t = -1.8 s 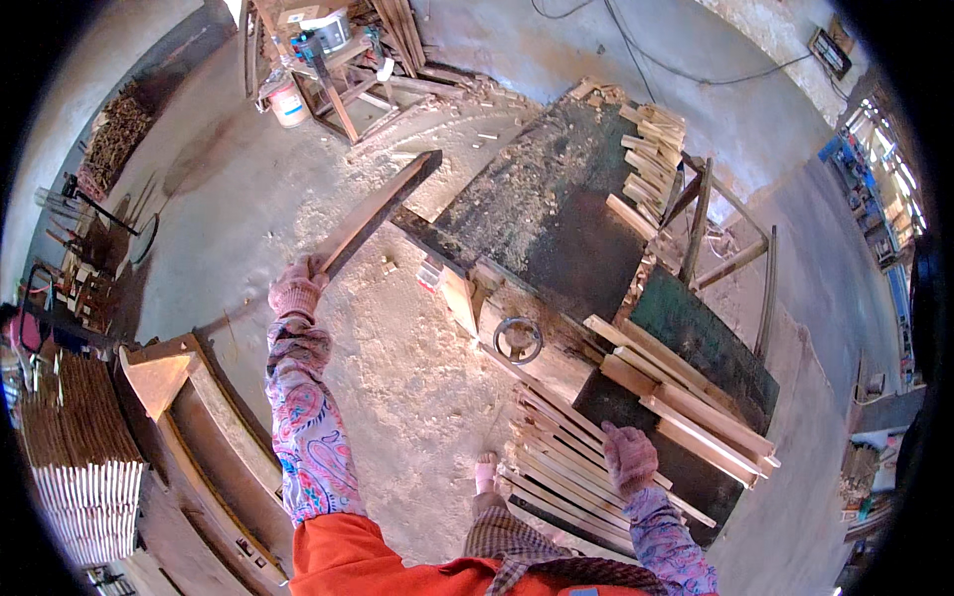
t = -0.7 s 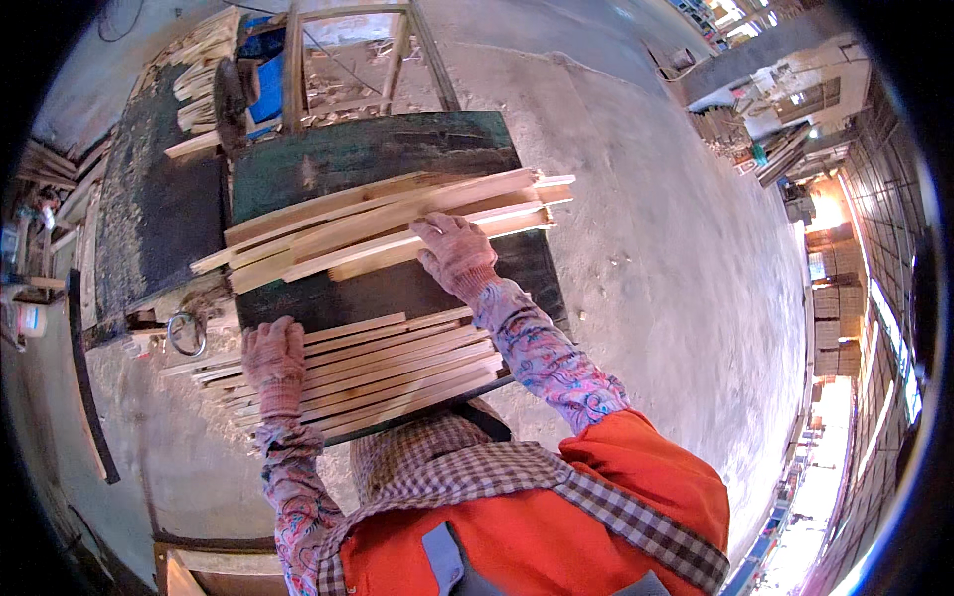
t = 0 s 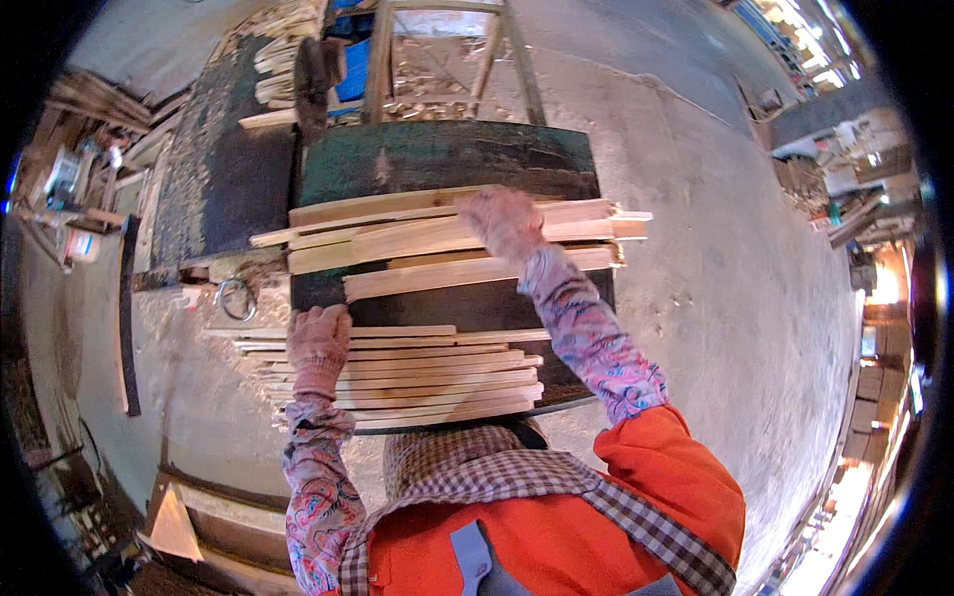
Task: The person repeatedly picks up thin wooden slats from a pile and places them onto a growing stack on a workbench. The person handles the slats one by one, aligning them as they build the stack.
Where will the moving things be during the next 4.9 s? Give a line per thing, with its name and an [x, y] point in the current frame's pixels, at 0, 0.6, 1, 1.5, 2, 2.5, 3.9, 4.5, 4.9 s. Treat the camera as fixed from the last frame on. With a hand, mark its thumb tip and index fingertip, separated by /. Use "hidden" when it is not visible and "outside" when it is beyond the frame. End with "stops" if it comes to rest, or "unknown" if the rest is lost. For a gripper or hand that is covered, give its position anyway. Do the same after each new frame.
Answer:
thin wooden slat with a knot: [432, 201] [420, 178] [433, 144] [361, 230] [305, 327] [329, 300] [344, 330] stops
long thin wooden slat: [425, 216] [425, 216] [425, 216] [425, 216] [425, 216] [425, 216] [425, 216] [412, 178] [414, 180]
left hand: [343, 317]/[339, 313] [349, 313]/[343, 310] [361, 299]/[356, 284] [319, 343]/[338, 312] [194, 372]/[208, 339] [229, 417]/[235, 384] [378, 317]/[370, 310] stops
right hand: [460, 226]/[458, 210] [459, 173]/[465, 168] [444, 151]/[432, 142] [476, 143]/[477, 93] [476, 211]/[458, 184] [431, 288]/[438, 276] [469, 264]/[448, 218] [434, 167]/[431, 156] [465, 160]/[467, 154]

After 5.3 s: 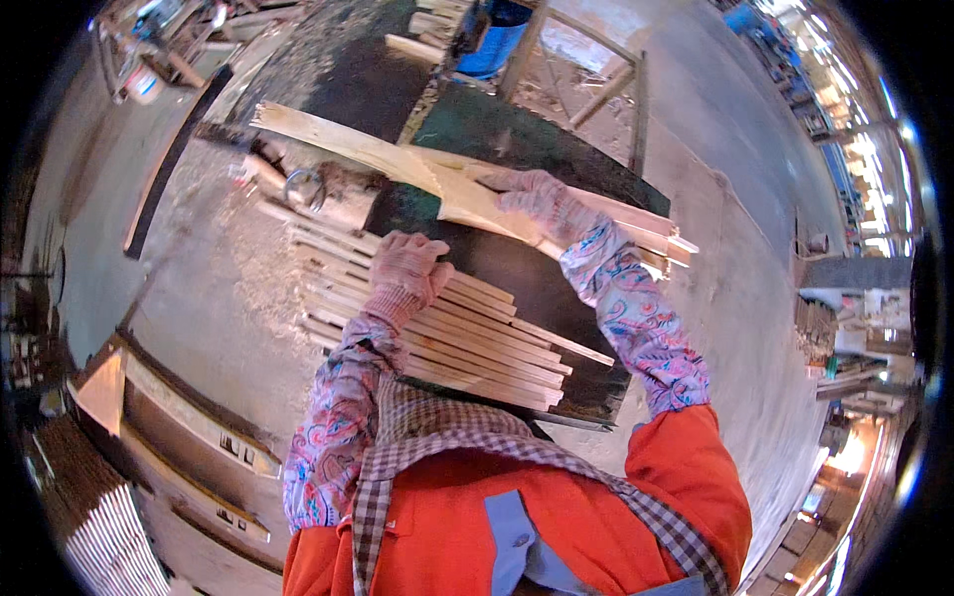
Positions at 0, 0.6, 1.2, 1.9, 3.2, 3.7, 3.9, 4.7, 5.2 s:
long thin wooden slat: [447, 185] [421, 218] [382, 225] [362, 233] stops
thin wooden slat: [550, 239] [550, 239] [550, 239] [550, 239] [540, 265] [579, 196] [658, 197] [507, 241] [474, 244]
left hand: [445, 267]/[439, 250] [441, 297]/[439, 263] [439, 298]/[438, 263] [434, 251]/[422, 211] [435, 255]/[422, 253] [437, 253]/[425, 249] [437, 253]/[424, 249] [436, 265]/[433, 244] [435, 270]/[433, 244]
right hand: [495, 202]/[475, 186] [432, 219]/[410, 198] [411, 235]/[386, 218] [422, 204]/[416, 194] [531, 276]/[529, 245] [579, 217]/[581, 198] [722, 182]/[710, 166] [550, 277]/[552, 248] [518, 284]/[517, 259]

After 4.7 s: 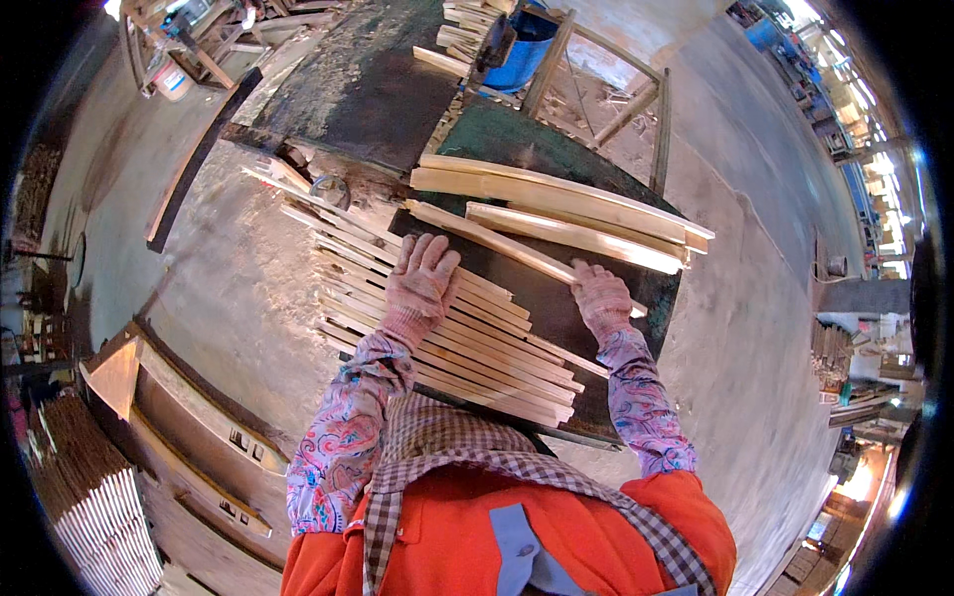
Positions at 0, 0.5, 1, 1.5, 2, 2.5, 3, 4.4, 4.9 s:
thin wooden slat: [529, 256] [496, 258] [473, 272] [479, 290] [479, 290] [479, 290] [479, 290] hidden hidden
thin wooden slat: [578, 237] [578, 237] [578, 237] [599, 244] [578, 250] [573, 266] [519, 254] [511, 290] [511, 290]
thin wooden slat: [596, 226] [596, 226] [596, 226] [596, 226] [596, 226] [596, 226] [596, 226] [584, 234] [586, 249]
left hand: [457, 277]/[455, 255] [455, 281]/[455, 255] [455, 283]/[460, 247] [470, 272]/[467, 258] [472, 273]/[469, 259] [469, 272]/[469, 257] [475, 280]/[474, 260] [458, 262]/[449, 256] [458, 259]/[449, 250]
right hand: [569, 294]/[572, 266] [536, 300]/[538, 275] [525, 305]/[517, 282] [549, 241]/[559, 216] [561, 250]/[567, 238] [566, 261]/[567, 241] [540, 279]/[537, 248] [590, 254]/[603, 232] [589, 244]/[591, 244]

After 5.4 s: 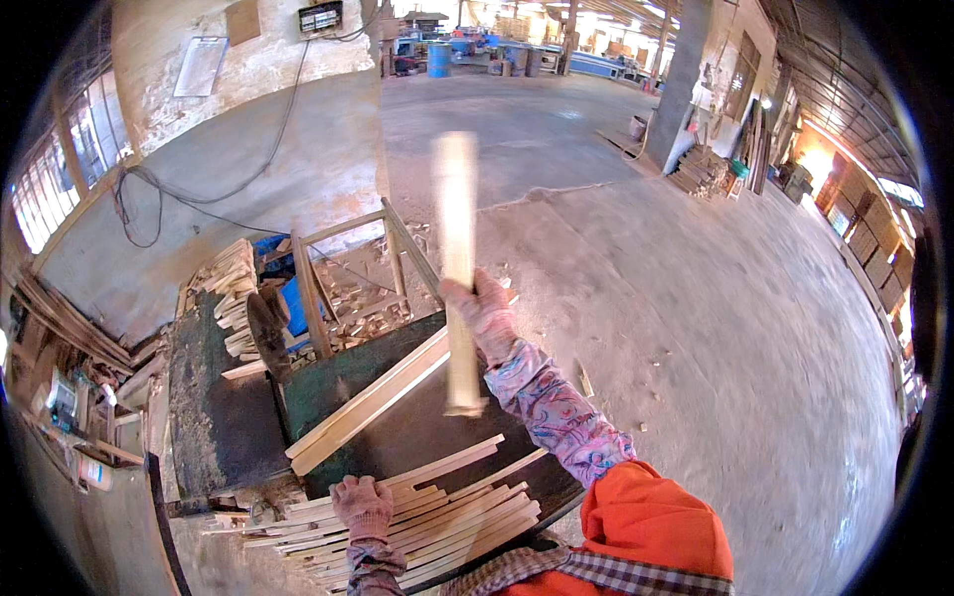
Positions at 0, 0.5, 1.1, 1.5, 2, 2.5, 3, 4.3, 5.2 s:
thin wooden slat: [459, 276] [409, 439] [369, 448] [370, 460] [380, 478] [407, 474] [407, 474] [407, 474] hidden
long thin wooden slat: [388, 378] [388, 378] [388, 378] [388, 378] [388, 378] [404, 373] [399, 376] [452, 298] [422, 413]
left hand: [379, 485]/[371, 486] [387, 476]/[362, 455] [389, 479]/[371, 472] [389, 482]/[374, 476] [386, 484]/[365, 466] [376, 477]/[370, 475] [370, 466]/[352, 459] [371, 466]/[342, 444] [379, 465]/[348, 444]
right hand: [443, 294]/[447, 288] [439, 444]/[432, 433] [416, 438]/[403, 426] [407, 451]/[399, 442] [395, 467]/[392, 466] [401, 396]/[391, 377] [407, 368]/[411, 364] [440, 266]/[439, 254] [457, 400]/[452, 401]

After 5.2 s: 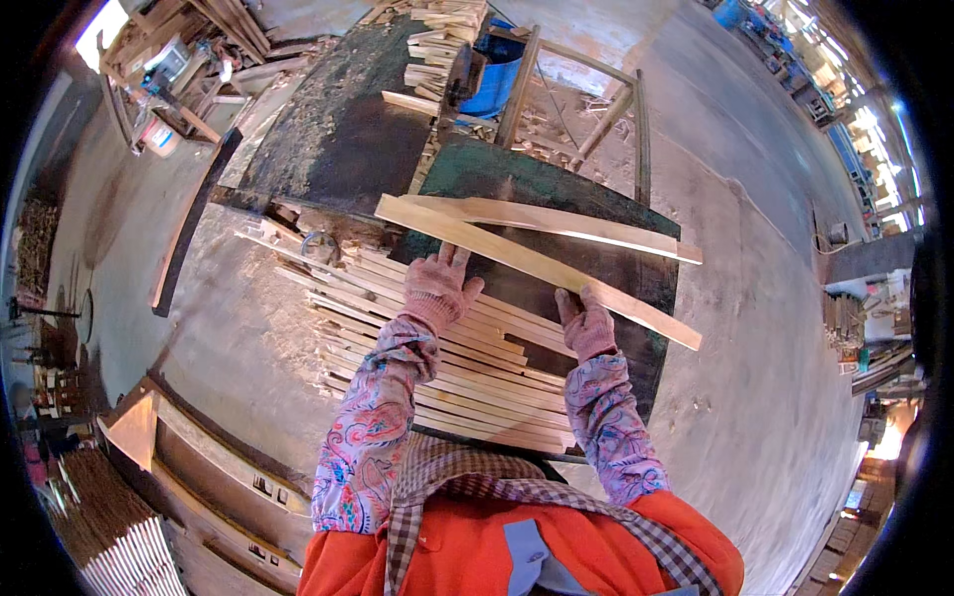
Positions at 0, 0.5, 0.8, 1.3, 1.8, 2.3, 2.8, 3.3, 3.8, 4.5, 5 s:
long thin wooden slat: [540, 267] [539, 251] [539, 248] [534, 292] [514, 321] [510, 326] stops
long thin wooden slat: [552, 213] [552, 213] [552, 213] [552, 213] [552, 213] [552, 213] [552, 213] [549, 229] [540, 258] [529, 290] [528, 311]
thin wooden slat: [574, 225] [574, 225] [574, 225] [574, 225] [574, 225] [574, 225] [585, 220] [578, 206] stops
left hand: [477, 283]/[463, 242] [474, 286]/[462, 271] [465, 292]/[457, 284] [466, 290]/[462, 284] [462, 293]/[460, 282] [464, 297]/[477, 265] [469, 285]/[464, 284] [470, 285]/[466, 277] [480, 284]/[472, 281] [481, 287]/[474, 248] [479, 284]/[475, 268]
right hand: [588, 286]/[581, 282] [558, 289]/[560, 258] [554, 270]/[557, 236] [567, 309]/[557, 282] [560, 329]/[552, 304] [561, 331]/[549, 313] [560, 232]/[551, 212] [547, 235]/[545, 219] [575, 267]/[565, 241] [561, 304]/[555, 271] [552, 314]/[548, 297]

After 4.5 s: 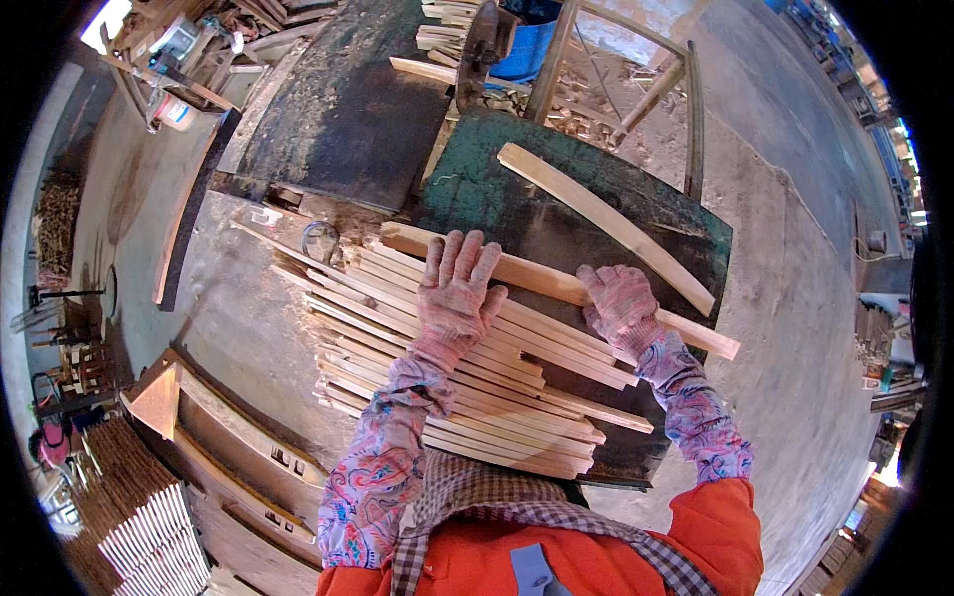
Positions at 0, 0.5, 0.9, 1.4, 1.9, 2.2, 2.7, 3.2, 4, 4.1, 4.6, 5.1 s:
long thin wooden slat: [559, 285] [557, 307] [553, 310] [553, 310] [553, 310] [553, 310] [553, 310] [553, 310] hidden hidden hidden hidden
thin wooden slat: [611, 223] [611, 223] [641, 240] [604, 244] [587, 248] [550, 276] [521, 277] [525, 289] [503, 283] [503, 283] hidden hidden
left hand: [501, 292]/[494, 247] [499, 290]/[495, 271] [488, 285]/[484, 278] [499, 282]/[491, 274] [501, 283]/[492, 274] [501, 281]/[493, 273] [498, 281]/[492, 244] [495, 274]/[485, 251] [380, 262]/[367, 233] [278, 263]/[264, 247] [274, 240]/[275, 236] [301, 224]/[300, 219]
right hand: [593, 312]/[589, 274] [581, 325]/[578, 304] [612, 239]/[617, 216] [613, 244]/[603, 225] [605, 260]/[589, 233] [570, 284]/[555, 258] [545, 292]/[528, 262] [531, 288]/[517, 271] [487, 269]/[498, 250] [496, 268]/[505, 252] [514, 272]/[525, 261] [508, 283]/[519, 273]

